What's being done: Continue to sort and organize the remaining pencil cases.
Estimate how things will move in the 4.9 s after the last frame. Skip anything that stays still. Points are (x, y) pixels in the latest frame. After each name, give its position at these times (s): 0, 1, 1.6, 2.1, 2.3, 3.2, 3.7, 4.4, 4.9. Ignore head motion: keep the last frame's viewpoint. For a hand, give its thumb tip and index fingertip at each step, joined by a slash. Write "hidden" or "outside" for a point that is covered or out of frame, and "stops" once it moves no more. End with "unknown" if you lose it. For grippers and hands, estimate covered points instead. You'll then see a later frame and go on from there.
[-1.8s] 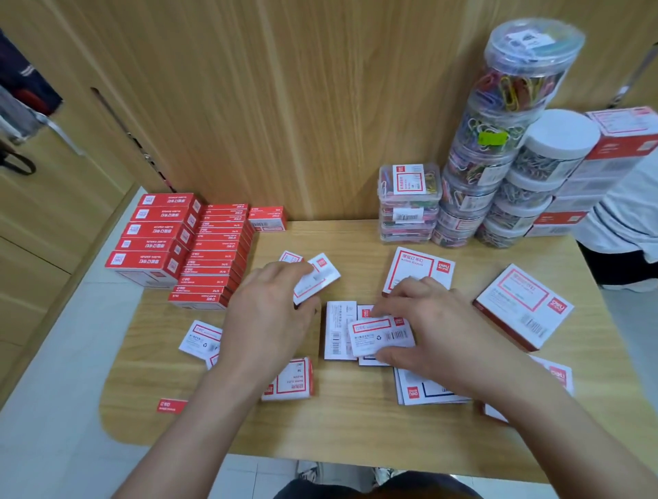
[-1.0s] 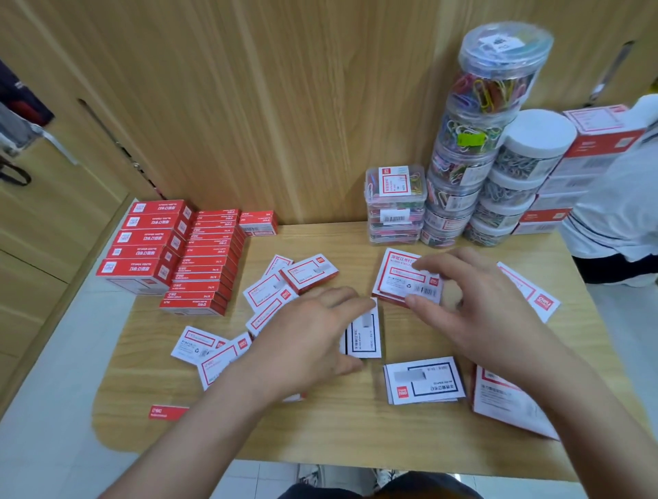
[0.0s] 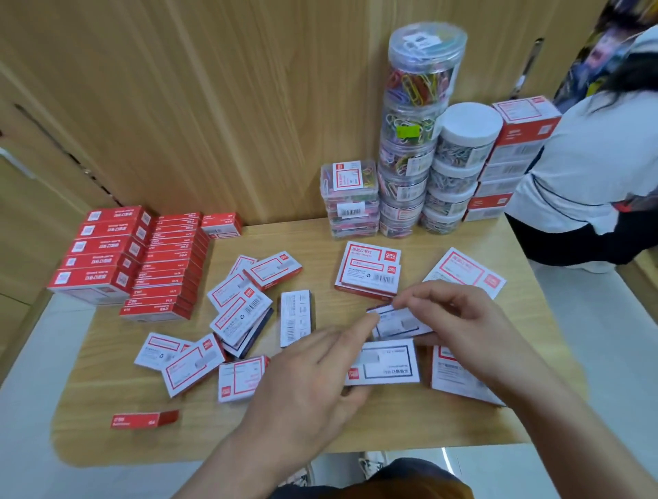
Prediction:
white and navy staple box: (295, 317) (287, 301) (328, 350) (328, 347) (329, 349) (345, 349) (329, 314) (300, 335) (273, 317)
white and navy staple box: (401, 320) (354, 309) (340, 306) (323, 306) (321, 307) (354, 311) (330, 335) (301, 357) (268, 346)
white and navy staple box: (381, 362) (361, 335) (340, 332) (328, 331) (328, 332) (355, 333) (335, 324) (310, 345) (283, 332)
white and navy staple box: (250, 337) (250, 337) (250, 337) (250, 337) (248, 334) (240, 320) (234, 305) (284, 299) (262, 288)
white and red staple box: (241, 314) (241, 314) (241, 314) (250, 303) (251, 313) (295, 331) stops
left hand: (368, 385)/(374, 312) (281, 308)/(285, 278) (315, 346)/(318, 325) (268, 332)/(249, 317) (260, 326)/(231, 311) (258, 330)/(228, 307) (250, 331)/(252, 280) (308, 300)/(311, 265) (234, 253)/(267, 257)
right hand: (403, 299)/(392, 308) (353, 353)/(355, 302) (362, 347)/(330, 283) (320, 360)/(328, 297) (317, 362)/(322, 298) (329, 373)/(336, 307) (318, 312)/(303, 294) (298, 292)/(271, 314) (266, 299)/(241, 300)

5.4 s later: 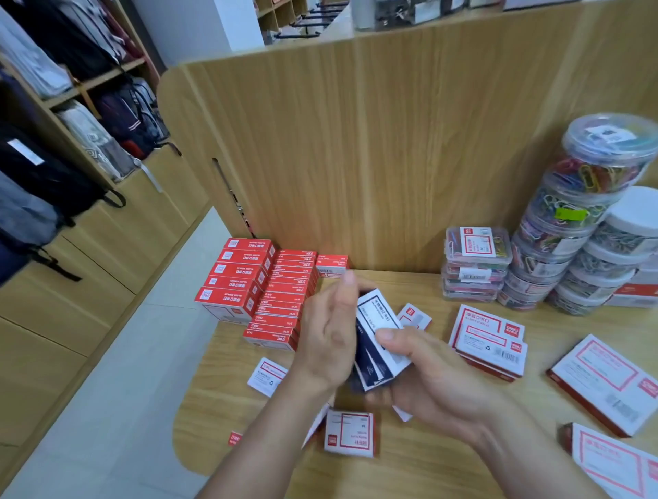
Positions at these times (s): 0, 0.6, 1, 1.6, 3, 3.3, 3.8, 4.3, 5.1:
white and navy staple box: (372, 348) (365, 286) (365, 301) (367, 296) hidden hidden (350, 292) (343, 291) (329, 290)
white and navy staple box: (364, 370) (372, 257) (367, 273) (368, 268) hidden hidden hidden hidden (330, 263)
white and navy staple box: (368, 357) (368, 275) (366, 290) (367, 286) hidden hidden hidden hidden (330, 280)
white and navy staple box: (382, 331) (371, 247) (363, 262) (368, 259) (319, 257) (320, 257) (322, 256) (323, 255) (329, 255)
mini red staple box: (332, 264) (332, 264) (340, 262) (331, 241) (383, 268) (376, 271) (378, 270) (374, 266) (372, 267)
left hand: (346, 268)/(379, 296) (391, 358)/(398, 323) (323, 272)/(333, 260) (329, 247)/(329, 230) (378, 272)/(388, 254) (375, 279)/(381, 257) (354, 307)/(359, 260) (355, 294)/(361, 251) (230, 252)/(239, 250)
right hand: (375, 342)/(344, 334) (360, 300)/(362, 237) (361, 310)/(358, 249) (366, 299)/(375, 254) (383, 282)/(385, 259) (379, 279)/(381, 264) (385, 277)/(388, 258) (379, 276)/(378, 255) (327, 292)/(324, 269)

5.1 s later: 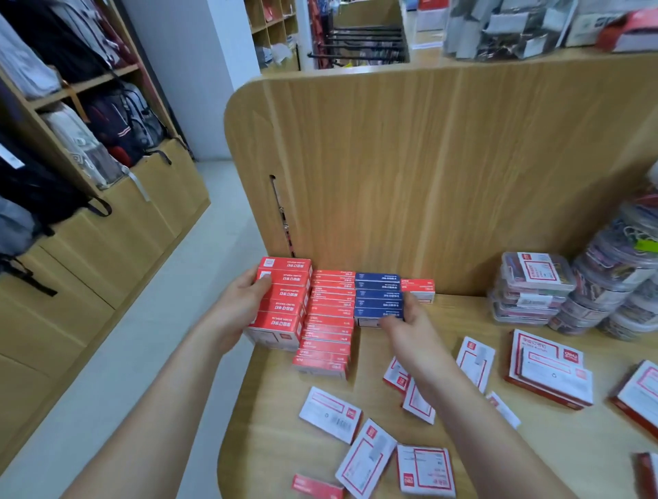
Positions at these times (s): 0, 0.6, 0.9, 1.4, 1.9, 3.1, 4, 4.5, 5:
white and red staple box: (366, 458) (366, 458) (366, 458) (366, 458) (363, 469) (366, 413) (412, 396) (456, 349) (456, 308)
white and red staple box: (330, 414) (330, 414) (330, 414) (330, 414) (349, 407) (324, 381) stops
red-edged staple box: (318, 488) (318, 488) (318, 488) (318, 488) (318, 488) (323, 483) (320, 436) (318, 407) (318, 407)
mini red staple box: hidden hidden hidden hidden hidden hidden (379, 391) (432, 314) (436, 300)
left hand: (272, 272)/(278, 271) (271, 269)/(280, 269) (273, 320)/(274, 297) (268, 320)/(265, 305) (328, 424)/(341, 381) (323, 497)/(328, 477) (373, 385)/(395, 375) (429, 316)/(441, 300) (428, 296)/(426, 288)
right hand: (380, 317)/(374, 292) (369, 317)/(374, 298) (325, 365)/(320, 331) (327, 366)/(322, 328) (374, 484)/(340, 431) (366, 403)/(350, 427) (388, 390)/(378, 403) (449, 319)/(431, 335) (460, 309)/(455, 283)

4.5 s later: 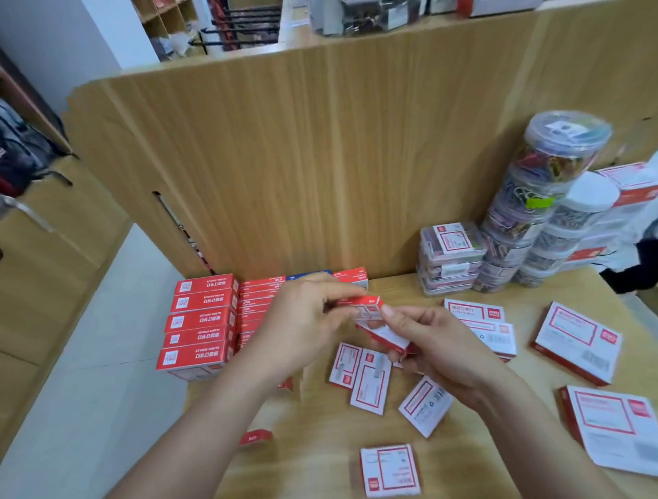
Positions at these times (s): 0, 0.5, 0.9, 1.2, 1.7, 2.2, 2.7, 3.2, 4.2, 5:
white and red staple box: (391, 335) (388, 291) (378, 289) (395, 296) (399, 328) (411, 318) (415, 320) (427, 333) (436, 394) (421, 366)
white and red staple box: (287, 384) (287, 384) (287, 384) (287, 384) (287, 384) (287, 384) hidden hidden (339, 380) (351, 349)
mini red staple box: (361, 308) (367, 288) (362, 285) (362, 285) (349, 289) stops
mini red staple box: (345, 365) (345, 365) (345, 365) (345, 365) (350, 369) (371, 300) hidden hidden (350, 300) (350, 300)
left hand: (359, 309)/(368, 290) (359, 285)/(358, 278) (347, 294)/(353, 273) (354, 287)/(354, 269) (353, 378)/(367, 338) (367, 308)/(383, 289) (352, 304)/(368, 296) (395, 296)/(405, 283) (335, 430)/(332, 421) (351, 394)/(357, 338)
right hand: (377, 310)/(364, 328) (391, 292)/(384, 267) (376, 289)/(382, 259) (391, 298)/(391, 278) (405, 328)/(392, 307) (416, 321)/(404, 317) (420, 323)/(415, 296) (439, 343)/(440, 320) (415, 426)/(417, 382) (420, 376)/(428, 357)

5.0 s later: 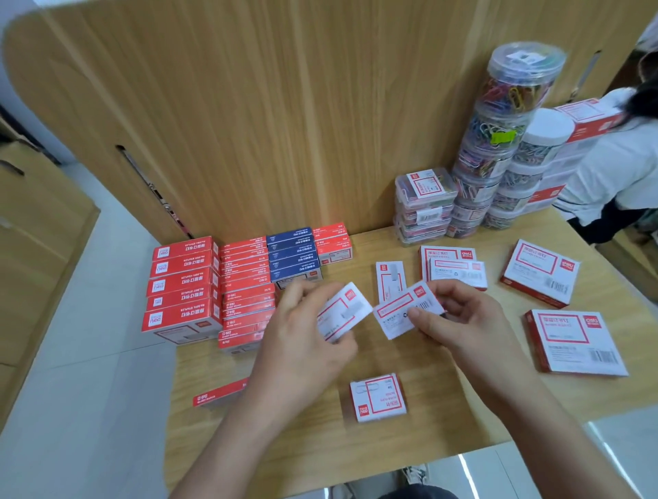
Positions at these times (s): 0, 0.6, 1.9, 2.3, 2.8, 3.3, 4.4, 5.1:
white and red staple box: (391, 280) (391, 280) (332, 307) (329, 326) (309, 347) (262, 370) (218, 372) (206, 382)
white and red staple box: hidden hidden hidden hidden hidden hidden (316, 372) (333, 362)
white and red staple box: (408, 309) (378, 289) (308, 335) (302, 349) (274, 362) (262, 348) (221, 358) (208, 370)
white and red staple box: (341, 312) (342, 314) (319, 370) (305, 384) (302, 381) (266, 334) (226, 344) (212, 357)
left hand: (344, 333)/(347, 283) (377, 330)/(366, 279) (321, 336)/(326, 300) (336, 367)/(327, 305) (311, 362)/(294, 315) (258, 380)/(261, 317) (227, 383)/(215, 344) (219, 390)/(207, 355)
right hand: (408, 313)/(414, 295) (392, 320)/(376, 298) (319, 327)/(320, 290) (302, 322)/(310, 284) (313, 339)/(299, 306) (265, 327)/(270, 323) (303, 369)/(292, 339) (234, 415)/(215, 340)

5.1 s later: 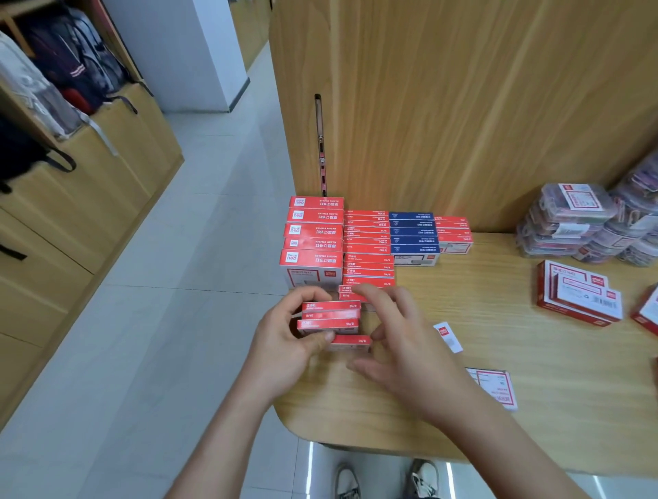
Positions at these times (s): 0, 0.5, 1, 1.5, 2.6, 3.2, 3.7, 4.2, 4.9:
white and red staple box with barcode: (588, 295) (588, 295) (588, 295) (588, 295) (588, 295) (588, 295) (588, 295) (588, 295) (575, 356)
white and red staple box: (328, 325) (336, 336) (348, 332) (362, 326) (369, 323) stops
white and red staple box: (330, 315) (337, 327) (351, 323) (363, 317) (369, 314) stops
white and red staple box: (331, 306) (337, 318) (353, 315) (363, 307) (369, 306) stops
red-edged staple box: (349, 341) (344, 346) (348, 341) (362, 335) stops
left hand: (335, 335)/(333, 301) (348, 373)/(339, 303) (334, 349)/(343, 298) (354, 342)/(335, 282) (371, 339)/(349, 278) (518, 376)/(536, 371) outside outside (621, 377)/(597, 324)
right hand: (347, 361)/(349, 289) (359, 349)/(350, 313) (369, 349)/(361, 320) (380, 337)/(378, 297) (410, 323)/(410, 265) (652, 425)/(633, 320) outside outside outside

